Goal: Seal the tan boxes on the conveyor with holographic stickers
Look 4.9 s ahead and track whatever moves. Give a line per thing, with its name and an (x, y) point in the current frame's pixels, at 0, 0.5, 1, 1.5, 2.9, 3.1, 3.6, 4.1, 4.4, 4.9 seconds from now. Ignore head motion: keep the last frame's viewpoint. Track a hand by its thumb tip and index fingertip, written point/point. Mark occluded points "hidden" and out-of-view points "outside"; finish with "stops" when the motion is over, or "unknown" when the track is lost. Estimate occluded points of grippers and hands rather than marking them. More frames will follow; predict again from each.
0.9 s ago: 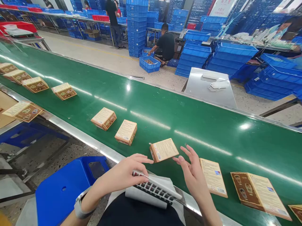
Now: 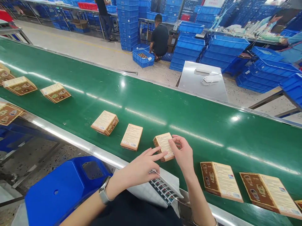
holographic sticker sheet: (163, 187) (152, 185) (146, 184) (146, 184) (189, 204) (192, 207) (202, 206) (182, 185) (181, 189) (185, 196)
tan and brown box: (165, 146) (300, 191) stops
tan and brown box: (104, 123) (104, 123) (104, 123) (104, 123) (104, 123) (104, 123) (104, 123) (104, 123) (104, 123) (190, 157)
left hand: (159, 177)/(158, 180) (155, 171)/(154, 172) (148, 169)/(147, 176) (148, 167)/(147, 175) (184, 190)/(181, 192) (188, 194)/(183, 195) (196, 193)/(193, 193) (183, 169)/(179, 181) (178, 170)/(175, 179) (179, 189)/(179, 190)
right hand: (170, 139)/(171, 140) (165, 167)/(162, 159) (157, 169)/(153, 170) (160, 172)/(156, 174) (207, 156)/(202, 159) (210, 158)/(205, 162) (228, 161)/(226, 159) (194, 174)/(188, 167) (199, 169)/(197, 169) (201, 156)/(197, 156)

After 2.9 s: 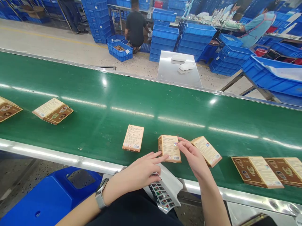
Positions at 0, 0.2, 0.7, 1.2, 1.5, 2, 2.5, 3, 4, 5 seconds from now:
holographic sticker sheet: (164, 191) (167, 194) (173, 191) (150, 178) (152, 181) (160, 186) (161, 188) (151, 188) (115, 198) (134, 197)
tan and brown box: (133, 138) (133, 138) (133, 138) (133, 138) (133, 138) (163, 147) (166, 147) (182, 151) (167, 190) (167, 190)
tan and brown box: (53, 111) (53, 111) (53, 111) (53, 111) (53, 111) (53, 111) (53, 111) (53, 111) (53, 111) (115, 156)
left hand: (160, 180)/(157, 182) (163, 182)/(159, 185) (168, 180)/(166, 181) (150, 162)/(149, 174) (148, 164)/(147, 173) (153, 181)/(155, 181) (156, 182)/(158, 184) (136, 166)/(135, 173) (101, 169)/(100, 182) (131, 176)/(131, 183)
right hand: (178, 143)/(176, 146) (181, 144)/(179, 148) (195, 143)/(195, 142) (162, 163)/(154, 158) (167, 157)/(165, 158) (173, 143)/(171, 144) (176, 142)/(183, 141) (191, 140)/(192, 136) (116, 140)/(127, 111) (143, 142)/(144, 145)

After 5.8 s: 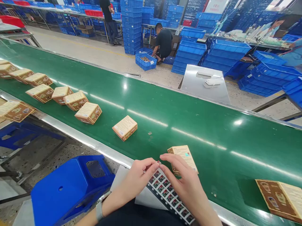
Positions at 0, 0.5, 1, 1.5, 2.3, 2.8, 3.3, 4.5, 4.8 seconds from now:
holographic sticker sheet: (165, 191) (156, 185) (144, 168) (154, 179) (146, 170) (151, 182) (145, 181) (146, 177) (149, 178)
tan and brown box: (88, 113) (88, 113) (88, 113) (88, 113) (88, 113) (88, 113) (88, 113) (143, 139) (151, 141)
left hand: (158, 163)/(155, 176) (143, 163)/(143, 168) (134, 159)/(137, 160) (143, 165)/(145, 166) (128, 158)/(128, 150) (151, 169)/(150, 173) (146, 168)/(143, 172) (153, 170)/(149, 173) (156, 171)/(151, 173)
right hand: (165, 167)/(162, 161) (158, 157)/(155, 157) (148, 127)/(147, 126) (150, 130)/(151, 134) (163, 165)/(160, 157) (158, 170)/(158, 174) (158, 170)/(155, 165) (156, 134)/(156, 136) (164, 133)/(170, 129)

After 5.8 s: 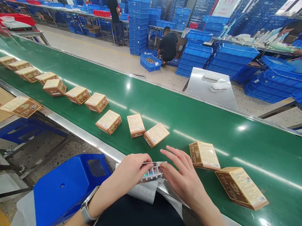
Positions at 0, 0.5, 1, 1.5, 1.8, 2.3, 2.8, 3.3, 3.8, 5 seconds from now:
holographic sticker sheet: (151, 174) (156, 170) (164, 173) (167, 178) (160, 172) (165, 180) (175, 180) (184, 186) (196, 192) (181, 189)
tan and brown box: (156, 135) (163, 135) (171, 137) (181, 142) (201, 146) outside stops
left hand: (151, 163)/(150, 168) (161, 162)/(158, 164) (169, 166)/(167, 169) (169, 172)/(167, 174) (159, 163)/(158, 166) (166, 171)/(165, 174) (175, 169)/(173, 175) (192, 176)/(187, 178) (202, 183)/(196, 185) (180, 176)/(179, 185)
right hand: (165, 167)/(161, 168) (177, 129)/(176, 126) (178, 135)/(176, 137) (176, 147)/(196, 131) (194, 151)/(210, 138) (205, 157)/(232, 146) (189, 174)/(183, 173) (204, 144)/(198, 142) (207, 147)/(212, 144) (195, 185)/(188, 180)

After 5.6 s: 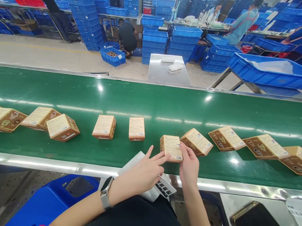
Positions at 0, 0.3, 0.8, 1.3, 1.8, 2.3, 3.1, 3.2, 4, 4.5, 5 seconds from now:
holographic sticker sheet: (158, 186) (169, 184) (165, 171) (153, 167) (154, 168) (162, 174) (150, 170) (150, 171) (170, 176) (181, 175) (162, 171)
left hand: (161, 175)/(159, 182) (170, 175)/(168, 180) (163, 161)/(163, 162) (151, 159)/(151, 166) (152, 157)/(151, 161) (164, 160)/(161, 161) (154, 158)/(152, 165) (154, 158)/(152, 166) (172, 163)/(169, 164) (181, 163)/(181, 165) (160, 162)/(157, 166)
right hand: (183, 144)/(180, 143) (188, 144)/(187, 145) (197, 140)/(196, 136) (160, 156)/(158, 159) (177, 136)/(175, 136) (179, 128)/(178, 129) (161, 158)/(157, 155) (160, 158)/(155, 154) (181, 129)/(180, 130) (195, 127)/(200, 126) (171, 159)/(167, 157)

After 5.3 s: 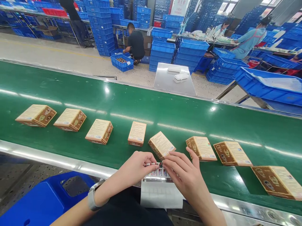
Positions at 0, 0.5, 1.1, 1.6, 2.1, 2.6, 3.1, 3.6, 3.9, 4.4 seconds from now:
holographic sticker sheet: (159, 179) (175, 186) (184, 188) (173, 177) (172, 171) (183, 182) (188, 181) (206, 190) (191, 178) (184, 177)
left hand: (159, 166)/(155, 171) (169, 174)/(168, 175) (182, 177)/(180, 177) (173, 167)/(168, 166) (168, 153)/(166, 162) (177, 170)/(177, 175) (187, 168)/(182, 171) (200, 169)/(197, 171) (193, 163)/(187, 169) (177, 158)/(175, 164)
right hand: (166, 164)/(162, 164) (180, 140)/(179, 143) (184, 139)/(189, 136) (179, 166)/(174, 161) (180, 161)/(177, 160) (204, 141)/(202, 138) (200, 138)/(198, 138) (221, 143)/(224, 136) (198, 166)/(193, 162) (195, 154)/(194, 154)

